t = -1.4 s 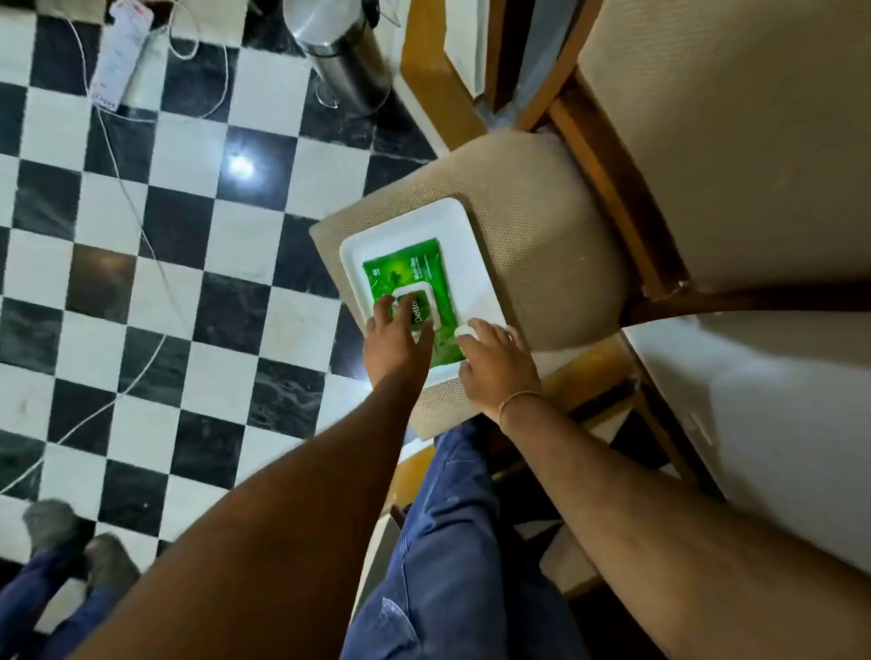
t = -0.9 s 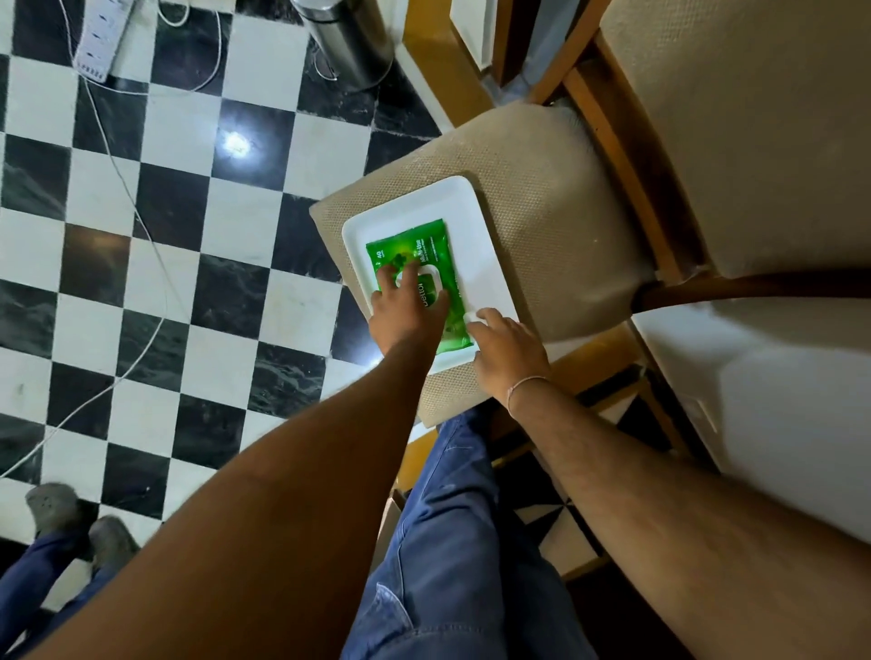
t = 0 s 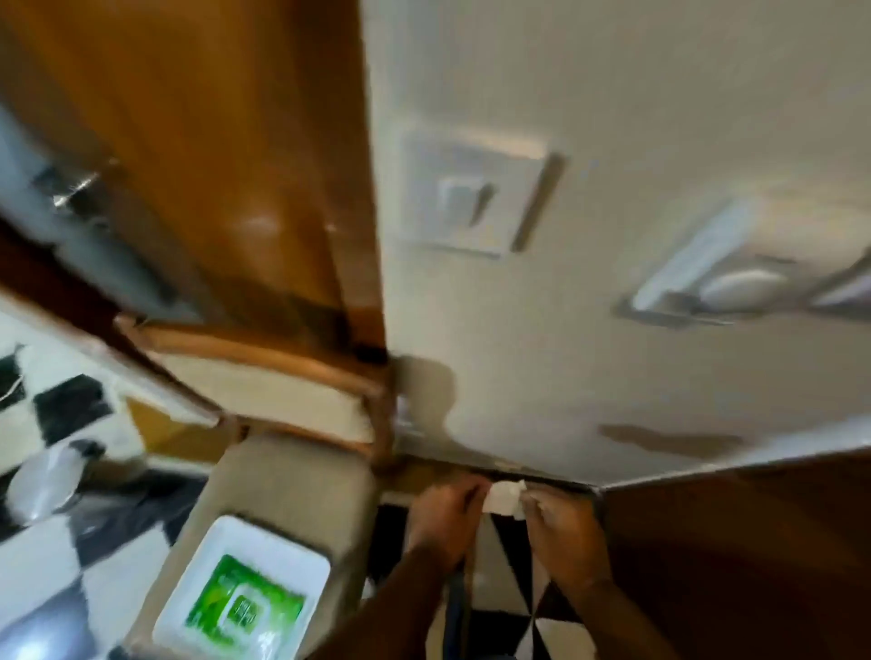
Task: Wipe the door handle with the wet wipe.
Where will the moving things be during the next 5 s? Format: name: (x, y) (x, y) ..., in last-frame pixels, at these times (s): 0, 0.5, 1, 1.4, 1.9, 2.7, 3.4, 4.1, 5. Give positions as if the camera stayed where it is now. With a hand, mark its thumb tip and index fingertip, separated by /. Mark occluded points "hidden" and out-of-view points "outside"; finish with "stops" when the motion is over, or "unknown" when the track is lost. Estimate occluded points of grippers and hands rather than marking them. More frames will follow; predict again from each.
white wet wipe: (505, 498) outside outside outside outside outside outside outside outside
left hand: (485, 487)/(491, 484) outside outside outside outside outside outside outside outside
right hand: (524, 498)/(518, 499) outside outside outside outside outside outside outside outside

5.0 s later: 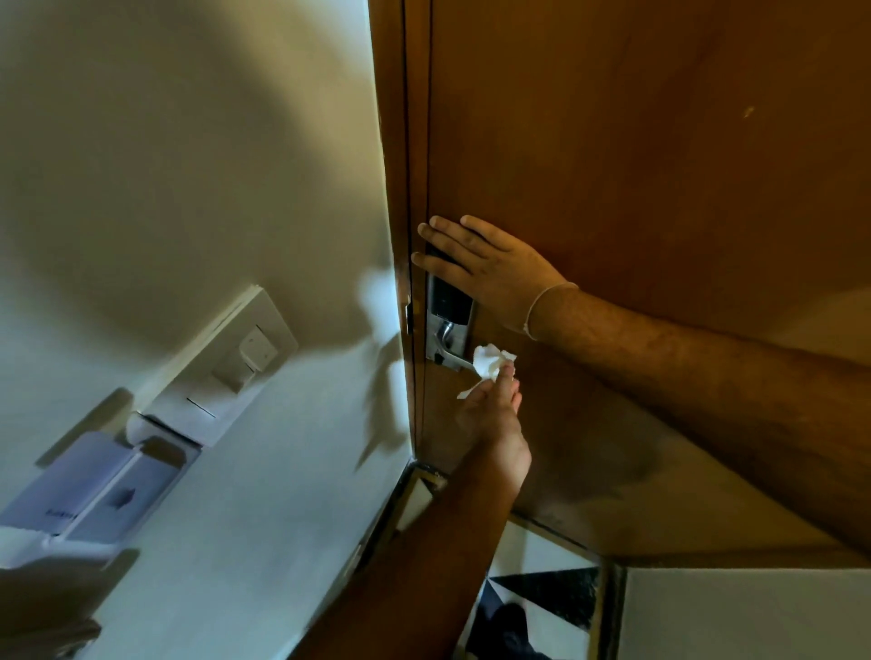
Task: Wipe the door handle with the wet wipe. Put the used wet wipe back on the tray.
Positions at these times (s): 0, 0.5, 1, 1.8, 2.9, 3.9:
white wet wipe: (490, 363) (482, 359) (440, 349) (469, 371) (424, 396) outside
left hand: (512, 368)/(508, 371) (501, 374)/(485, 378) (441, 355)/(441, 358) (474, 370)/(472, 376) (447, 394)/(441, 390) outside
right hand: (483, 294)/(419, 250) (470, 295)/(418, 249) (478, 285)/(420, 250) (477, 281)/(418, 251) (469, 321)/(460, 284) outside

